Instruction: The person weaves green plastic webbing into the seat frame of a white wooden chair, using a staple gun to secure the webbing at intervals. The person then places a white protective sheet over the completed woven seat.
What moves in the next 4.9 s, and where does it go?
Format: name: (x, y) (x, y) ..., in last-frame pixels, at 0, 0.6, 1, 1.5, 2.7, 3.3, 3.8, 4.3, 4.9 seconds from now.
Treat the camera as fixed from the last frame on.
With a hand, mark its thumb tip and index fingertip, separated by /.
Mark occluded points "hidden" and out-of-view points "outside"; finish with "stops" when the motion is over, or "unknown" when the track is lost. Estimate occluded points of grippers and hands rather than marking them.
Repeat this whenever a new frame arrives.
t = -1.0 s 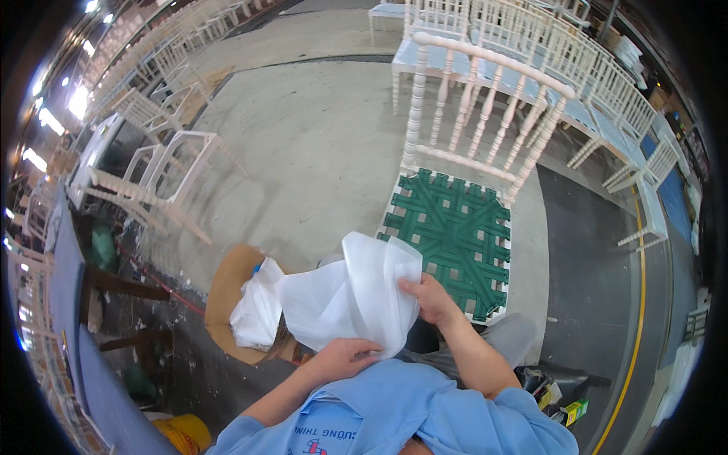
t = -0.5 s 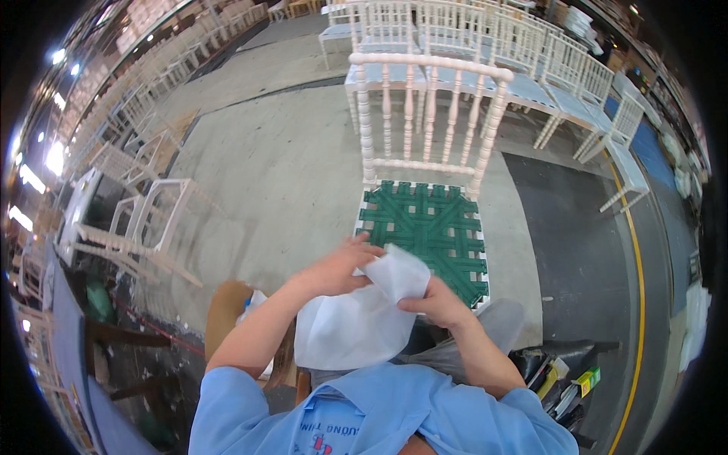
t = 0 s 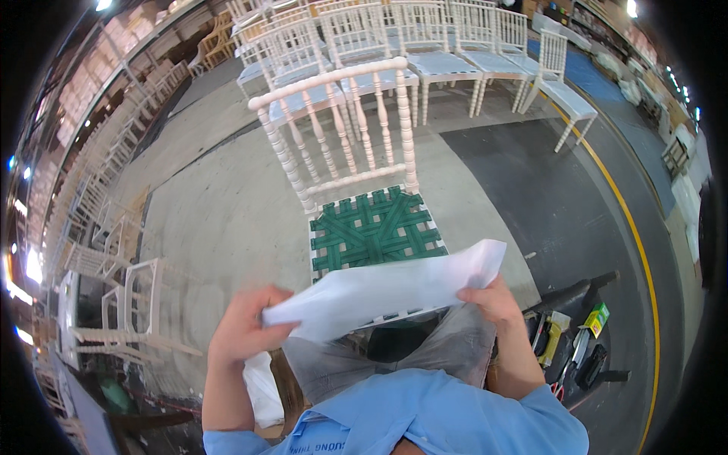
white translucent fabric sheet: (381, 290) (391, 272) (371, 263) (379, 256) (379, 259) (375, 261) (384, 254) (376, 259) (384, 259)
yellow pneumatic staple gun: (553, 338) (553, 338) (553, 338) (553, 338) (553, 338) (553, 338) (553, 338) (551, 332) (569, 289)
left hand: (293, 325)/(283, 317) (301, 276)/(297, 262) (309, 235)/(304, 213) (383, 296)/(385, 272) (379, 309)/(372, 286) (368, 309)/(358, 285) (451, 287)/(451, 263) (436, 289)/(437, 268) (433, 288)/(437, 265)
right hand: (458, 293)/(456, 270) (475, 241)/(473, 233) (425, 210)/(430, 212) (427, 211)/(432, 206) (442, 276)/(448, 272) (434, 288)/(435, 277) (444, 274)/(449, 256) (544, 338)/(557, 341) (552, 288)/(567, 279)

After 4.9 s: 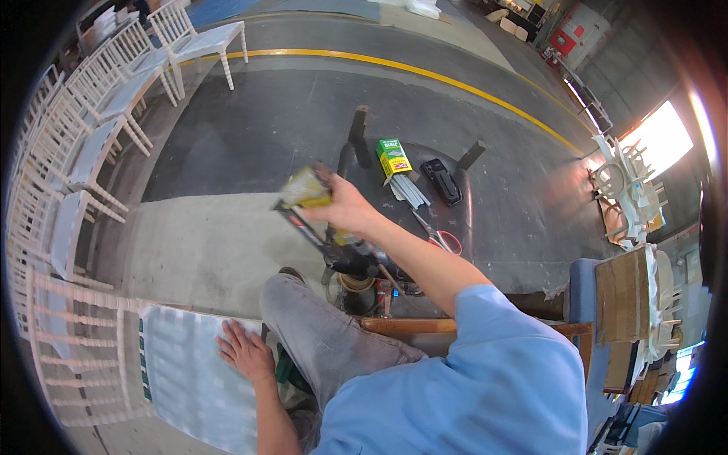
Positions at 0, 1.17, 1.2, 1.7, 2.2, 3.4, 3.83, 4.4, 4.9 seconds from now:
yellow pneumatic staple gun: (312, 202) (192, 277) (195, 282) (228, 309) (234, 313) (195, 308) (173, 306) (153, 304) (145, 299)
left hand: (251, 333)/(229, 319) (248, 327)/(226, 315) (249, 323)/(226, 311) (248, 321)/(224, 311) (248, 321)/(223, 311) (215, 318)/(197, 308) (196, 316)/(180, 306) (178, 316)/(165, 307) (171, 314)/(159, 305)
right hand: (304, 215)/(311, 183) (214, 297)/(191, 279) (221, 292)/(200, 277) (255, 307)/(231, 307) (258, 306)/(234, 310) (217, 295)/(197, 307) (195, 295)/(177, 305) (176, 293)/(158, 303) (169, 290)/(154, 298)

